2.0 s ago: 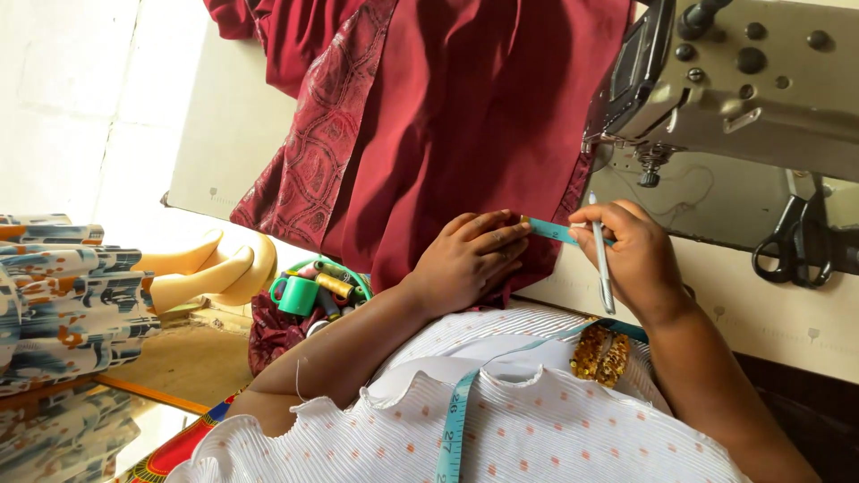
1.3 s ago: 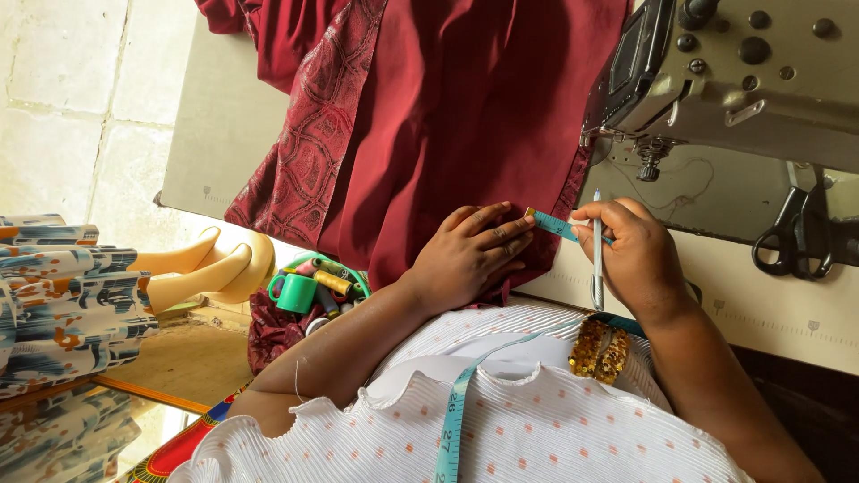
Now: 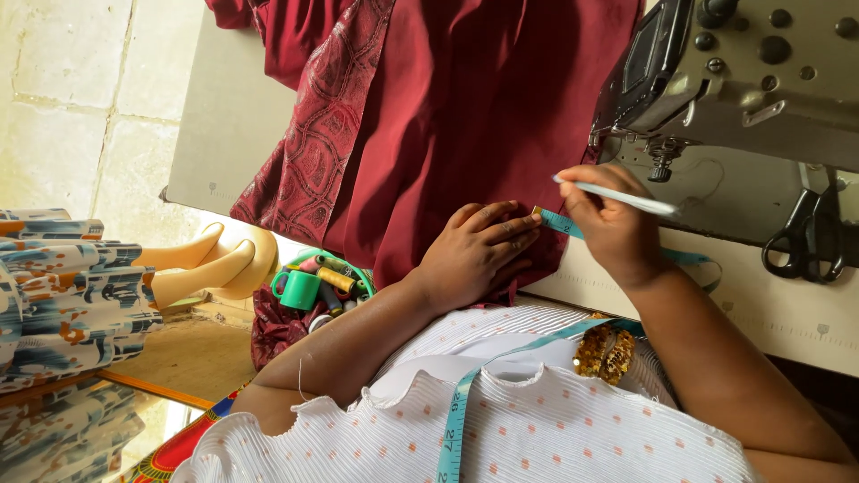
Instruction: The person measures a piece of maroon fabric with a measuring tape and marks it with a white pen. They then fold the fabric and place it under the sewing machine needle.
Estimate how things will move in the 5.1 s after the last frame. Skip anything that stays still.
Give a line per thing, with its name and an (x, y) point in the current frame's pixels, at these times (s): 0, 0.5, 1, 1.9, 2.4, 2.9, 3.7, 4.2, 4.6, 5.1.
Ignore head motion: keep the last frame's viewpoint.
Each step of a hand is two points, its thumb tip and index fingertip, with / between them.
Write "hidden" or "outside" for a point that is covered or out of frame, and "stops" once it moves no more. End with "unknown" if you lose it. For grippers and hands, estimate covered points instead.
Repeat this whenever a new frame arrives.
maroon fabric with patterned border: (440, 127) (441, 117) (444, 125) (451, 131) (448, 132) (443, 132) (442, 129) (448, 125) (425, 113) (451, 89)
white pen: (617, 196) (583, 249) (593, 241) (595, 244) (629, 227) (611, 194) (605, 247) (606, 251) (610, 242) (600, 254)
blue measuring tape: (560, 223) (563, 223) (568, 212) (573, 217) (579, 220) (557, 209) (572, 219) (582, 208) (596, 218) (707, 294)
left hand: (531, 263)/(538, 235) (546, 229)/(543, 209) (526, 233)/(527, 181) (547, 256)/(553, 206) (548, 256)/(553, 207) (547, 255)/(550, 207) (546, 257)/(548, 200) (544, 235)/(548, 171) (570, 90)/(556, 31) (553, 134)/(547, 133)
right hand: (567, 186)/(563, 173) (571, 236)/(576, 210) (578, 227)/(583, 204) (581, 227)/(581, 203) (603, 200)/(598, 172) (556, 198)/(561, 188) (581, 234)/(582, 206) (598, 231)/(596, 213) (597, 232)/(600, 207) (583, 237)/(585, 216)

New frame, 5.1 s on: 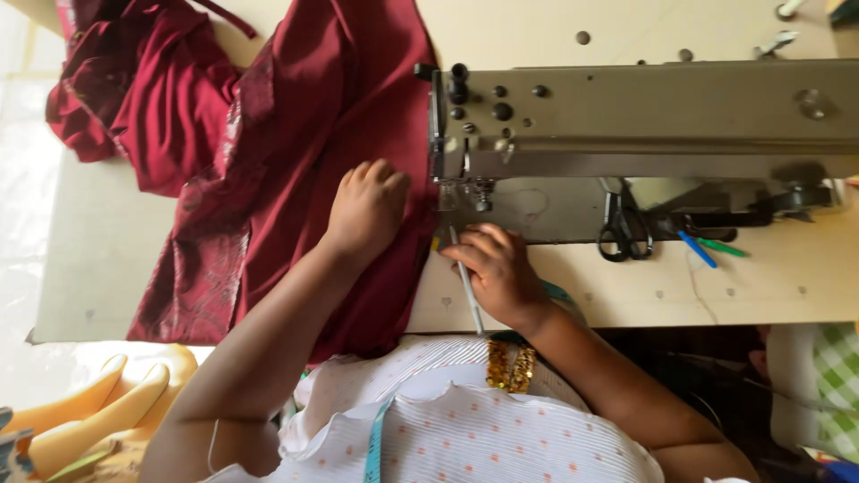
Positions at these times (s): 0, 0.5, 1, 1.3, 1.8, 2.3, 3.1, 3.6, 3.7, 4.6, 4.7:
maroon fabric with patterned border: (306, 174) (314, 186) (308, 170) (301, 170) (300, 168) (286, 184) (288, 187) (310, 176) (311, 176) (299, 183) (294, 190)
white pen: (467, 282) (469, 284) (490, 278) (498, 272) (480, 253) (414, 280) (409, 284) (472, 287) (455, 300) (435, 286) (441, 283)
blue measuring tape: (553, 291) (559, 297) (568, 303) (569, 303) (461, 285) (403, 328) (388, 330) (464, 332) (455, 333) stops
left hand: (404, 193)/(400, 193) (393, 276)/(403, 242) (395, 187)/(398, 153) (392, 163)/(388, 134) (385, 170)/(383, 164) (340, 142)/(339, 142) (349, 144)/(347, 147) (400, 181)/(392, 154) (412, 192)/(405, 149) (415, 192)/(399, 143) (414, 189)/(395, 141)
right hand: (451, 270)/(444, 253) (468, 261)/(446, 261) (473, 251)/(466, 247) (468, 254)/(468, 243) (443, 234)/(431, 218) (371, 307)/(386, 303) (361, 299)/(386, 309) (429, 303)/(410, 274) (423, 297)/(404, 272) (430, 278)/(412, 269) (436, 270)/(422, 258)

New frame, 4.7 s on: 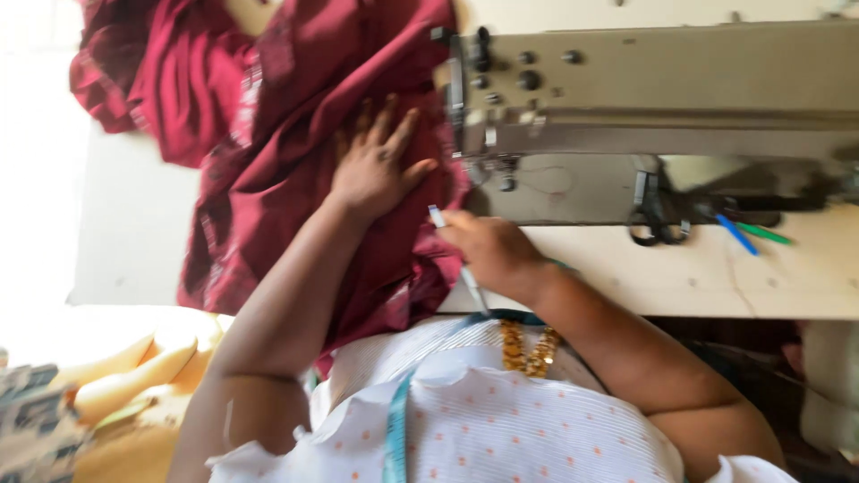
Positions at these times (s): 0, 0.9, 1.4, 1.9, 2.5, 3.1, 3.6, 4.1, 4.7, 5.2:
maroon fabric with patterned border: (311, 161) (307, 193) (307, 188) (310, 188) (324, 200) stops
white pen: (459, 262) (527, 289) (430, 283) (516, 296) (507, 240) (484, 260) (485, 254) (477, 247) (471, 239) (498, 256)
blue measuring tape: (476, 318) (536, 323) (461, 331) (519, 324) (451, 236) (448, 256) (451, 257) (439, 261) (439, 263) (448, 259)
left hand: (435, 162)/(416, 111) (429, 161)/(409, 109) (430, 162)/(410, 110) (424, 163)/(407, 116) (459, 333)/(467, 303) (471, 341)/(458, 285) stops
right hand: (455, 248)/(441, 235) (480, 298)/(496, 292) (417, 269)/(393, 265) (490, 294)/(475, 289) (466, 232)/(467, 217) (467, 256)/(454, 239) (477, 243)/(458, 230) (444, 244)/(420, 236) (435, 261)/(431, 255) (462, 254)/(468, 225)

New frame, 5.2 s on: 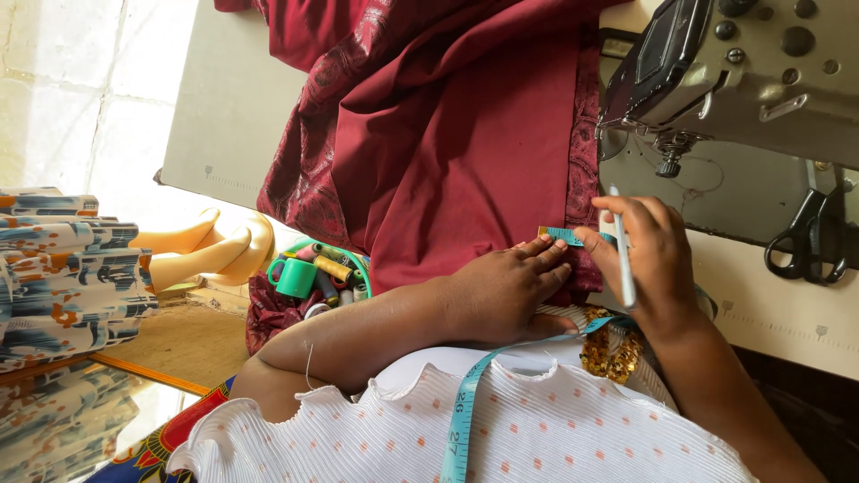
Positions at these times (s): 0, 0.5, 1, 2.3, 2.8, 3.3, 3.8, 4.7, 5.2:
white pen: (623, 247) (630, 260) (617, 237) (602, 180) (623, 194) (605, 246) (640, 220) (614, 243) (611, 244)
blue measuring tape: (564, 236) (573, 231) (568, 208) (552, 206) (565, 210) (574, 214) (583, 192) (574, 214) (572, 214)
left hand: (575, 325)/(572, 263) (541, 208)/(530, 146) (539, 266)/(550, 207) (538, 264)/(547, 210) (539, 264)/(546, 210) (536, 268)/(551, 206) (539, 288)/(537, 252) (548, 282)/(556, 220) (545, 282)/(552, 220)
right hand: (580, 234)/(597, 203) (595, 235)/(608, 220) (590, 211)/(599, 198) (557, 199)/(550, 186) (569, 179)/(561, 165) (583, 221)/(595, 203) (612, 192)/(619, 179) (599, 216)/(604, 203) (596, 217)/(600, 203)

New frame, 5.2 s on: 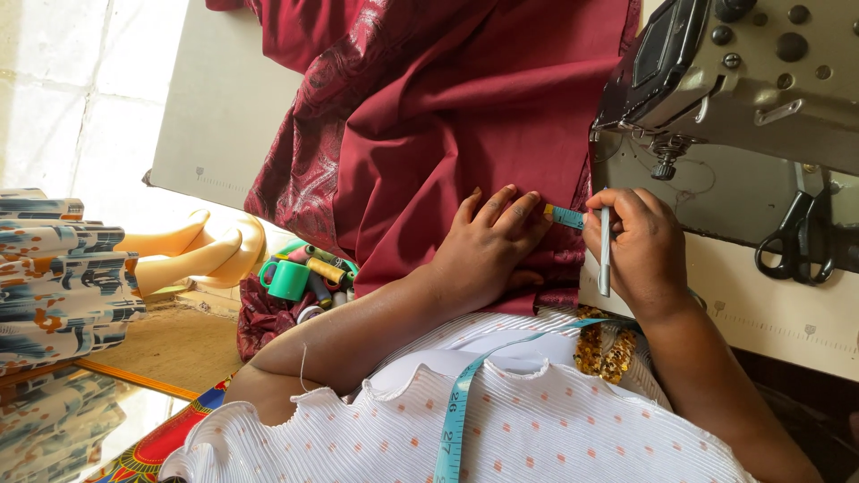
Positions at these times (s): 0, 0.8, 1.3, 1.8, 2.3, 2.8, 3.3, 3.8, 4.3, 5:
white pen: (605, 246) (606, 198) (603, 248) (605, 252) (656, 294) (615, 291) (611, 289) (604, 285) (632, 259) (647, 265)
blue measuring tape: (566, 216) (554, 214) (577, 209) (584, 208) (586, 255) (574, 264) (573, 261) (568, 261) (567, 262) (575, 261)
left hand: (541, 284)/(547, 222) (540, 282)/(547, 223) (548, 275)/(552, 198) (542, 144)/(542, 81) (546, 131)/(542, 49) (517, 277)/(529, 256) (524, 287)/(552, 262) stops
right hand: (590, 219)/(594, 205) (555, 204)/(553, 194) (592, 228)/(599, 206) (618, 232)/(599, 213) (612, 260)/(612, 241) (598, 261)/(592, 245) (597, 258)/(592, 242) (593, 257)/(587, 242) (583, 251)/(572, 233) (594, 230)/(591, 217)

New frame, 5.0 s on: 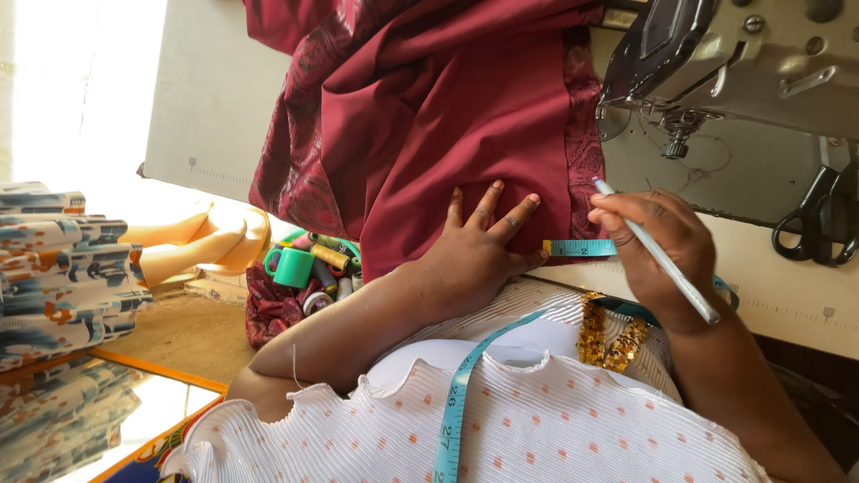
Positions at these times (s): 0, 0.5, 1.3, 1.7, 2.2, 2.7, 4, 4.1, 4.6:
maroon fabric with patterned border: (435, 134) (438, 128) (436, 128) (435, 129) (433, 128) (439, 116) (437, 93) (424, 114) (451, 176)
white pen: (656, 251) (627, 267) (618, 242) (631, 240) (605, 203) (718, 247) outside stops
blue measuring tape: (580, 247) (576, 243) (575, 220) (565, 220) (578, 220) (608, 231) (508, 314) stops
left hand: (525, 269)/(550, 253) (524, 272)/(549, 254) (535, 274)/(548, 227) (532, 274)/(549, 225) (529, 276)/(541, 229) (523, 275)/(544, 217) (520, 189)/(529, 185) (566, 112)/(588, 85) (532, 188)/(512, 107)
right hand: (600, 215)/(596, 201) (602, 247)/(615, 233) (602, 222)/(609, 208) (588, 221)/(577, 186) (553, 215)/(552, 208) (683, 236)/(679, 208) (496, 263)/(468, 257) (503, 280)/(478, 277) (611, 324)/(575, 292)

